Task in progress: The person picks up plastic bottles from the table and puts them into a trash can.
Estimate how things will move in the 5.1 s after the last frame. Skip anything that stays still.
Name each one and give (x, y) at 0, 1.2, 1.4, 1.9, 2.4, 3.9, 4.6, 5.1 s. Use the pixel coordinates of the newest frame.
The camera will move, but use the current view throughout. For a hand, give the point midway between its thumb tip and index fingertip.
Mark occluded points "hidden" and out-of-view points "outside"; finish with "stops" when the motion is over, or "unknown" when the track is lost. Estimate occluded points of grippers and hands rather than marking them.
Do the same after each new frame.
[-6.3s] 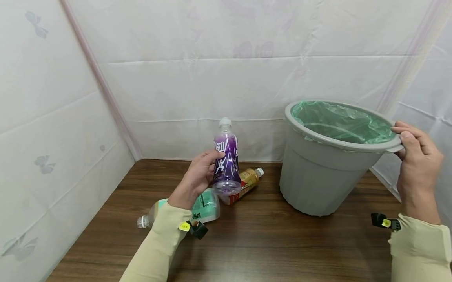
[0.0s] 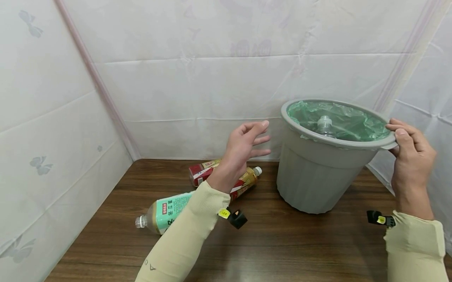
left hand: (260, 124) (246, 155) (245, 157) (241, 161) (237, 163) (234, 182) (236, 181) (239, 178)

